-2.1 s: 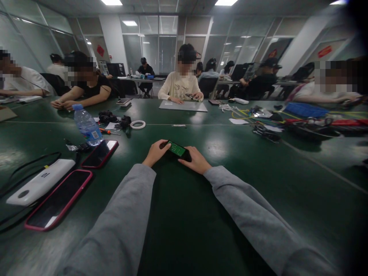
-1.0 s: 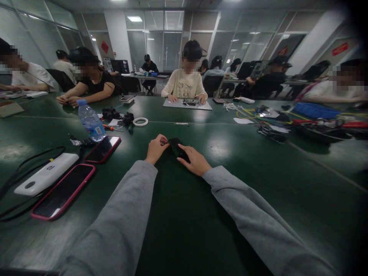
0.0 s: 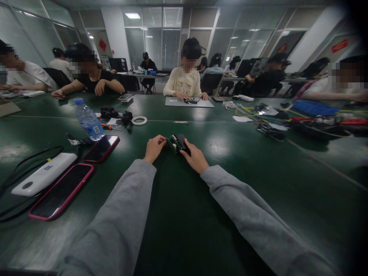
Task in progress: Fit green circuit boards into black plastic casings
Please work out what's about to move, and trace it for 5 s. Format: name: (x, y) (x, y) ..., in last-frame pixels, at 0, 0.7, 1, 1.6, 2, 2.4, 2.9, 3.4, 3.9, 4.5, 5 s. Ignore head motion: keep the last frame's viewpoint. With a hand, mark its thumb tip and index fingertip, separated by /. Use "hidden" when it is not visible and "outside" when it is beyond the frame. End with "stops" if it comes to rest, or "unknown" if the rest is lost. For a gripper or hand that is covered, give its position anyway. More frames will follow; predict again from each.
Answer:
green circuit board: (172, 143) (169, 142) (170, 143) (157, 133) (158, 133) (158, 134) (159, 134) (160, 134) (160, 134) (150, 134) (160, 136)
black plastic casing: (182, 143) (192, 141) (191, 142) (190, 142) (180, 145) (180, 145) (180, 146) (180, 146) (180, 146) (181, 145) (198, 142)
left hand: (166, 141)/(167, 141) (172, 145)/(166, 133) (173, 151)/(166, 132) (147, 127)/(161, 133) (149, 128)/(161, 133) (149, 128)/(160, 132) (150, 128)/(159, 132) (151, 128)/(160, 131) (153, 128)/(159, 129) (142, 130)/(152, 129) (153, 130)/(157, 130)
right hand: (182, 151)/(183, 139) (192, 146)/(197, 137) (199, 142)/(197, 140) (188, 146)/(196, 138) (184, 153)/(185, 140) (183, 154)/(184, 140) (183, 153)/(184, 140) (183, 154)/(184, 140) (183, 153)/(183, 140) (184, 152)/(185, 140) (200, 148)/(207, 137)

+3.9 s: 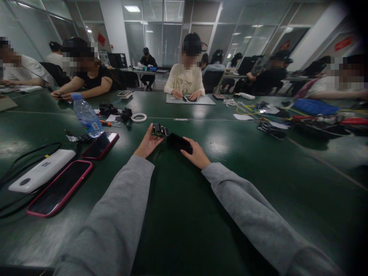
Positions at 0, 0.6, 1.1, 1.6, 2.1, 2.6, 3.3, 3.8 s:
green circuit board: (160, 131) (149, 131) (159, 133) (170, 138) (176, 139) (169, 138) (162, 137) (164, 136)
black plastic casing: (179, 143) (181, 143) (198, 140) (199, 139) (199, 139) (201, 138) (245, 143) (303, 150)
left hand: (152, 125)/(159, 126) (142, 127)/(152, 126) (152, 127)/(157, 127) (168, 140)/(167, 130) (170, 135)/(174, 133) (163, 131)/(170, 133) (157, 130)/(165, 131) (157, 129)/(165, 131)
right hand: (183, 151)/(183, 138) (184, 150)/(185, 137) (200, 146)/(207, 134) (182, 142)/(183, 136) (176, 143)/(181, 135) (185, 141)/(187, 130) unknown

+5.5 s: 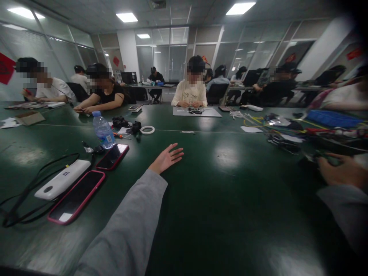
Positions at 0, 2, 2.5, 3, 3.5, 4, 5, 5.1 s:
green circuit board: hidden (267, 154) (183, 150) (188, 153) (187, 154) (186, 149) (186, 143) (185, 143)
black plastic casing: (311, 166) (264, 156) (187, 154) (191, 157) (189, 158) (189, 153) (188, 143) (187, 144)
left hand: (172, 145)/(177, 144) (174, 146)/(177, 144) (170, 143)/(175, 145) (187, 155)/(188, 160) (173, 146)/(176, 149) (184, 153)/(185, 159) (177, 141)/(178, 148) (179, 143)/(180, 150)

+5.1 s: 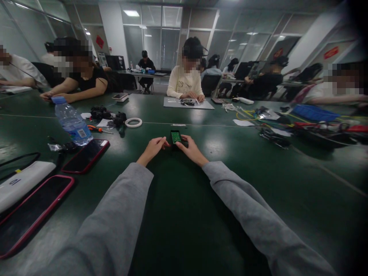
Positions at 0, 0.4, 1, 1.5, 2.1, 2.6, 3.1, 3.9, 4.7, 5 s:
green circuit board: (175, 138) (170, 140) (171, 142) (174, 142) (174, 142) (174, 142) (175, 142) (173, 141) (170, 144) (168, 143)
left hand: (167, 138)/(169, 146) (164, 135)/(163, 141) (157, 131)/(160, 136) (160, 132)/(162, 144) (165, 136)/(167, 148) (167, 137)/(168, 144) (167, 138)/(168, 143) (170, 143)/(167, 141) (169, 147)/(169, 139) (172, 144)/(168, 139)

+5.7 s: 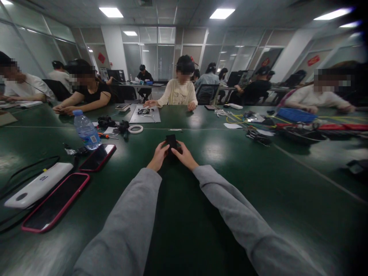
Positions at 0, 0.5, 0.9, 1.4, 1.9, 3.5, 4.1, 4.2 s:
black plastic casing: (171, 145) (171, 147) (173, 145) (175, 145) (176, 146) (274, 159) stops
left hand: (169, 145)/(167, 141) (161, 139)/(167, 142) (155, 139)/(166, 141) (159, 138)/(167, 142) (157, 138)/(166, 142) (156, 138)/(164, 141) stops
right hand: (173, 149)/(176, 141) (170, 153)/(172, 141) (176, 146)/(177, 139) (182, 144)/(180, 140) (175, 147)/(179, 143) (222, 148)/(230, 136) (163, 152)/(163, 139) (166, 151)/(165, 138)

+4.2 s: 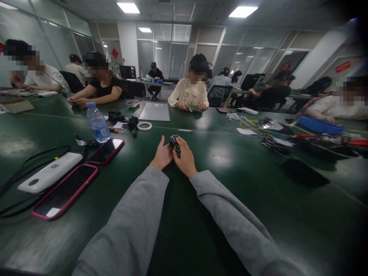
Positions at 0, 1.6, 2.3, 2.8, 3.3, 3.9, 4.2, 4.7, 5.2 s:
green circuit board: (175, 146) hidden hidden hidden hidden (185, 150) (189, 147) (183, 149) (185, 149)
black plastic casing: (304, 173) (304, 173) (304, 173) hidden hidden (184, 152) (189, 149) (184, 152) (185, 153)
left hand: (164, 136)/(177, 140) (168, 137)/(175, 139) (169, 138)/(175, 140) (170, 139)/(175, 140) (175, 141)/(176, 140) (175, 141)/(178, 141) (181, 144)/(183, 149) (172, 140)/(175, 143) (176, 142)/(177, 152)

